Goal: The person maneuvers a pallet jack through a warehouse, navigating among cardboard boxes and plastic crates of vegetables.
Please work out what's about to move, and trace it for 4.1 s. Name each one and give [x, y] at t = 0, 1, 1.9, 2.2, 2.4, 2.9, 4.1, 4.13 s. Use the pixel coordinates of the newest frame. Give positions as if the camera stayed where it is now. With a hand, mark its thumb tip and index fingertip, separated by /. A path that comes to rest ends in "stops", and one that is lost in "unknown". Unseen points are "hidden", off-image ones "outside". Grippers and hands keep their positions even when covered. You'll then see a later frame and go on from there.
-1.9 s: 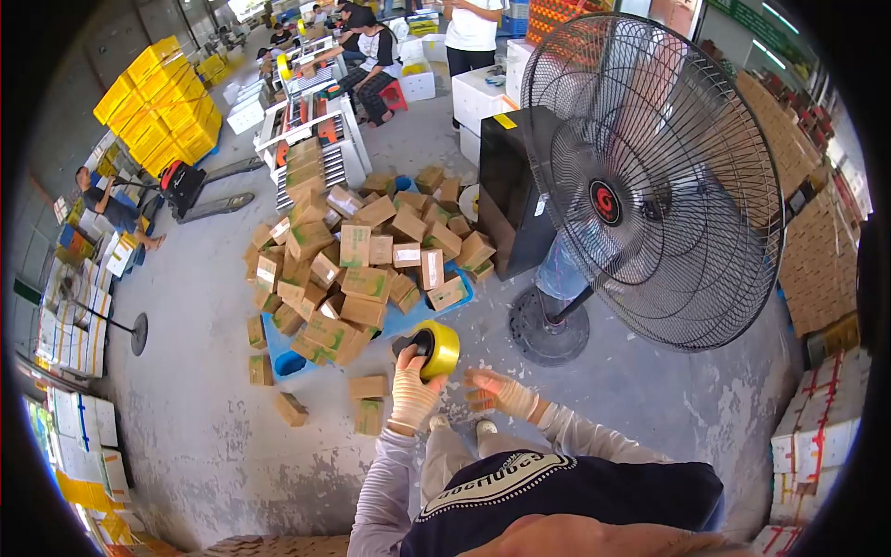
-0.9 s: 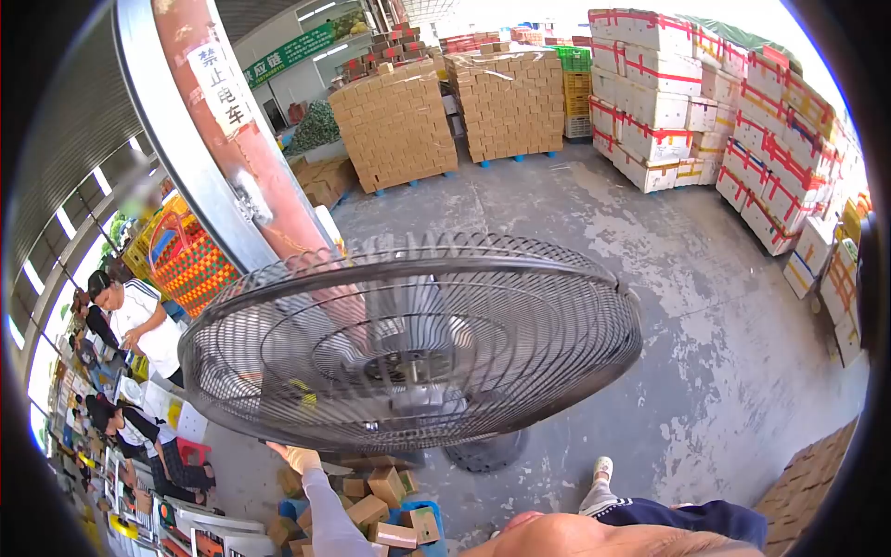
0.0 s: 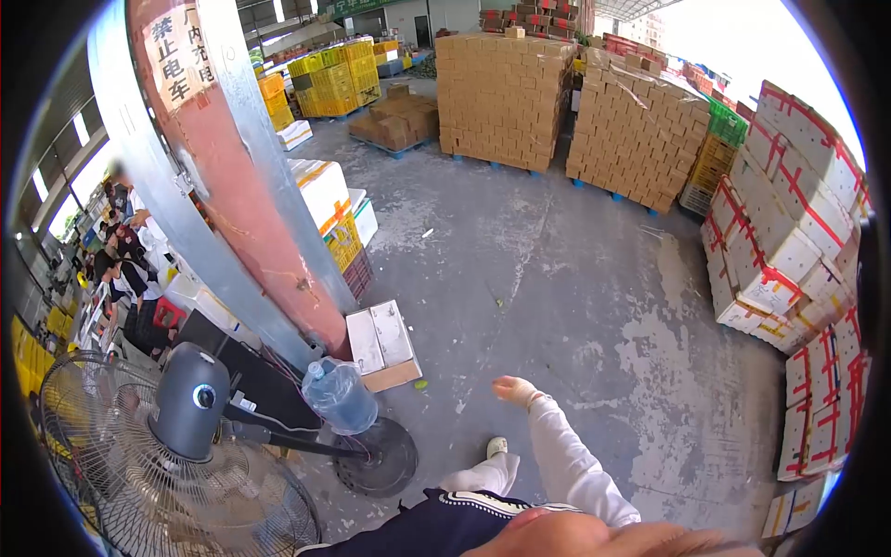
left hand: [405, 515]/[399, 508] [446, 291]/[446, 280] [327, 150]/[316, 149] [307, 158]/[297, 159] [308, 156]/[298, 158] [304, 154]/[294, 157] [246, 140]/[237, 142] [247, 139]/[238, 142]
right hand: [499, 388]/[499, 382] [558, 170]/[557, 172] [431, 147]/[433, 150] [378, 131]/[376, 134] [365, 148]/[364, 152] [344, 151]/[346, 156] [310, 136]/[311, 139] [314, 136]/[315, 140]

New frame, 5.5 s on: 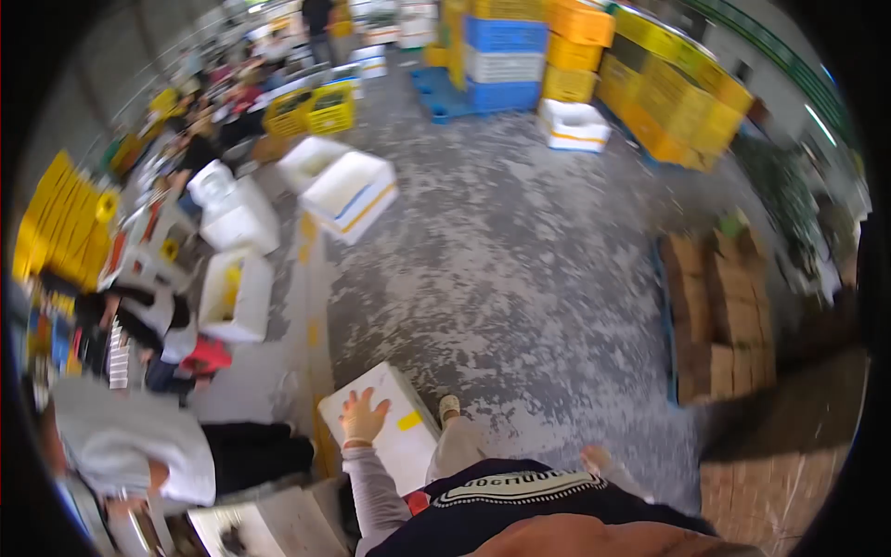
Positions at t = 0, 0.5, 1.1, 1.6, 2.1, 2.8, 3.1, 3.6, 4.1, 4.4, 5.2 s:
left hand: [388, 405]/[371, 390] [484, 269]/[482, 255] [512, 255]/[511, 252] [565, 180]/[560, 183] [651, 153]/[648, 154] [667, 141]/[663, 143] [701, 142]/[699, 142] [727, 169]/[723, 170] [748, 171]/[746, 172] [758, 180]/[756, 181] [773, 196]/[769, 198]
right hand: [579, 452]/[574, 446] [571, 479]/[567, 475] [642, 270]/[641, 273] [642, 283]/[641, 288] [653, 241]/[651, 248] [721, 186]/[719, 190] [722, 207]/[720, 209] [761, 225]/[759, 227] [772, 220]/[771, 222] [766, 220]/[766, 220] [800, 244]/[799, 247]

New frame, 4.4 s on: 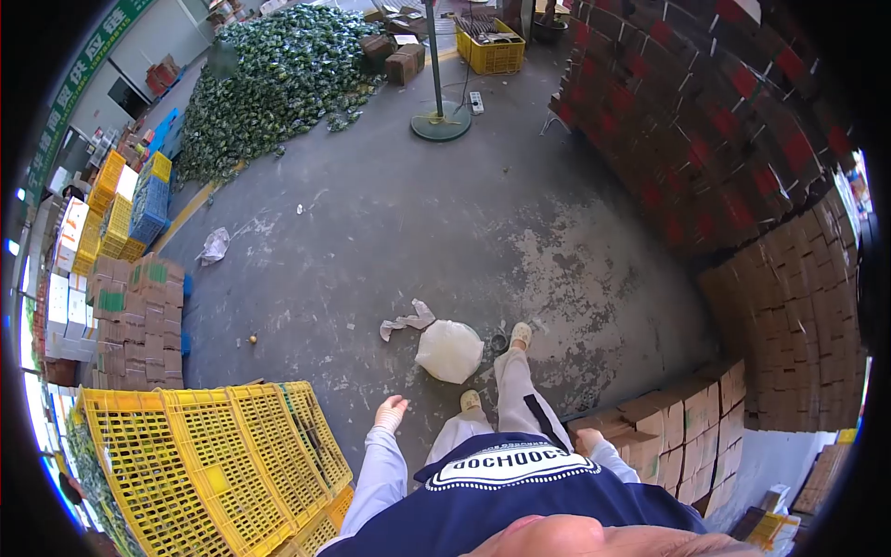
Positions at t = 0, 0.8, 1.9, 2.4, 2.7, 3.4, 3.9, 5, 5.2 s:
left hand: [407, 401]/[401, 396] [461, 346]/[457, 349] [422, 496]/[429, 494] [443, 456]/[451, 449] [395, 461]/[403, 451] [484, 548]/[488, 543] [487, 555]/[490, 548] [347, 519]/[347, 513] [326, 503]/[328, 495]
right hand: [575, 434]/[573, 432] [542, 171]/[541, 172] [347, 362]/[350, 360] [284, 447]/[288, 444] [291, 500]/[294, 498] outside outside [492, 550]/[493, 546] [480, 509]/[480, 503]

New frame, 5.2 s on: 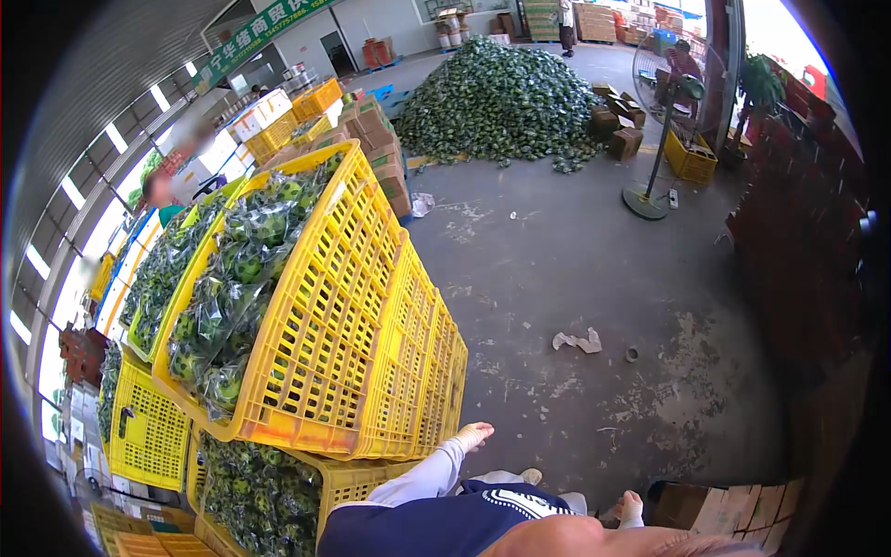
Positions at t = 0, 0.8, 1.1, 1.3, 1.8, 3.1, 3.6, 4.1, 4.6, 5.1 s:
left hand: [494, 431]/[492, 428] [540, 335]/[533, 341] [470, 260]/[468, 276] [448, 222]/[447, 238] [447, 212]/[451, 229] [482, 263]/[482, 266] [618, 409]/[629, 416] [609, 256]/[610, 261] [588, 300]/[588, 307] [569, 263]/[568, 276]
right hand: [625, 492]/[624, 489] [675, 328]/[672, 331] [629, 244]/[628, 248] [615, 244]/[615, 249] [587, 210]/[588, 215] [526, 198]/[530, 203] [540, 204]/[543, 206] [512, 209]/[511, 214] [518, 200]/[516, 201] [514, 206]/[518, 209]

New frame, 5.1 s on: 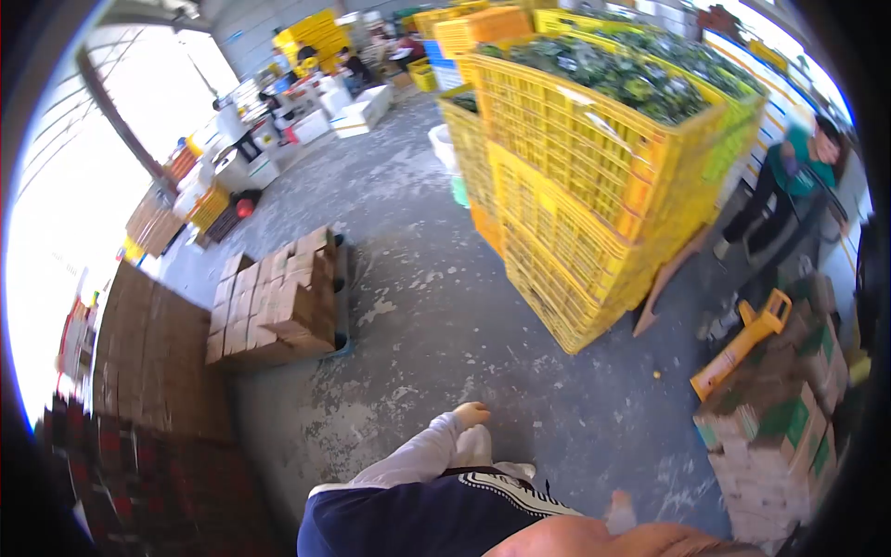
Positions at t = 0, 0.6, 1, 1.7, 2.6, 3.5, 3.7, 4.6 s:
yellow pallet jack with black handle: [745, 334] [745, 334] [745, 334] [791, 279] [785, 276] [815, 316] [807, 301] [788, 275]
pallet of flattened cardboard boxes: [773, 425] [773, 425] [773, 425] [812, 355] [810, 361] [818, 362] [806, 359] [800, 342]
left hand: [490, 415]/[488, 410] [525, 336]/[528, 340] [722, 274]/[723, 258] [801, 209]/[807, 203] [820, 265]/[817, 270] [798, 270]/[803, 260] [799, 273]/[801, 264] [792, 265]/[793, 254]
right hand: [614, 487]/[608, 488] [596, 489]/[592, 494] [661, 454]/[662, 457] [761, 232]/[777, 248] [770, 311]/[779, 320] [789, 392]/[792, 401] [793, 385]/[796, 398] [807, 368]/[812, 372]

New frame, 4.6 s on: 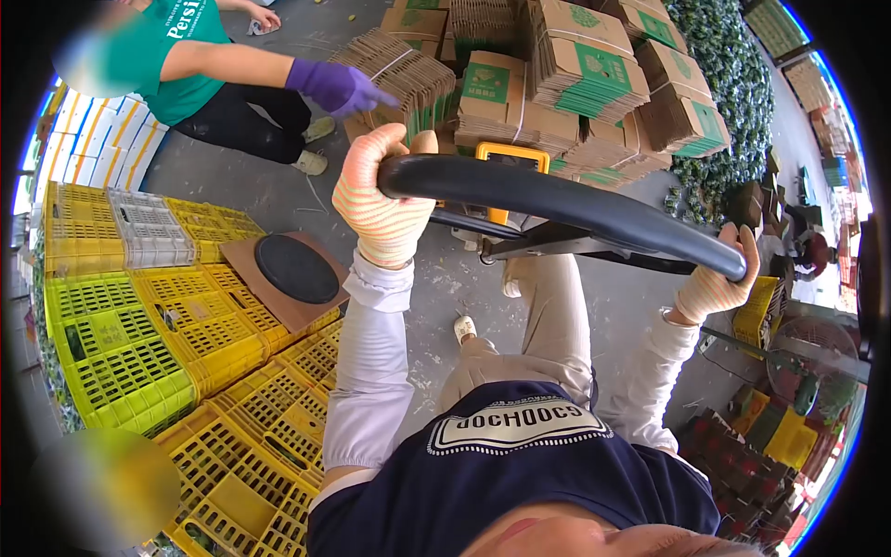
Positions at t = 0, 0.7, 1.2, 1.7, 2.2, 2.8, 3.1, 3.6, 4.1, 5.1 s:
yellow pallet jack with black handle: [508, 209] [568, 181] [583, 185] [564, 189] [556, 185] [569, 206] [575, 211] [607, 222] [663, 214] [751, 275]
pallet of flattened cardboard boxes: [543, 91] [593, 52] [625, 56] [613, 59] [594, 56] [536, 76] [546, 80] [581, 98] [646, 102] [759, 194]
left hand: [432, 138]/[398, 129] [421, 144]/[407, 132] [419, 62]/[417, 78] outside/[471, 7] [488, 32]/[500, 29] [602, 101]/[583, 91] [608, 115]/[597, 100] [613, 107]/[603, 107] [676, 225]/[670, 227] [769, 358]/[767, 360]
right hand: [723, 226]/[745, 230] [690, 239]/[701, 230] [665, 281]/[667, 279] [597, 320]/[621, 322] [612, 323]/[627, 325] [682, 277]/[684, 276] [709, 246]/[710, 246] [706, 240]/[711, 237] [734, 169]/[731, 163] [792, 248]/[784, 252]

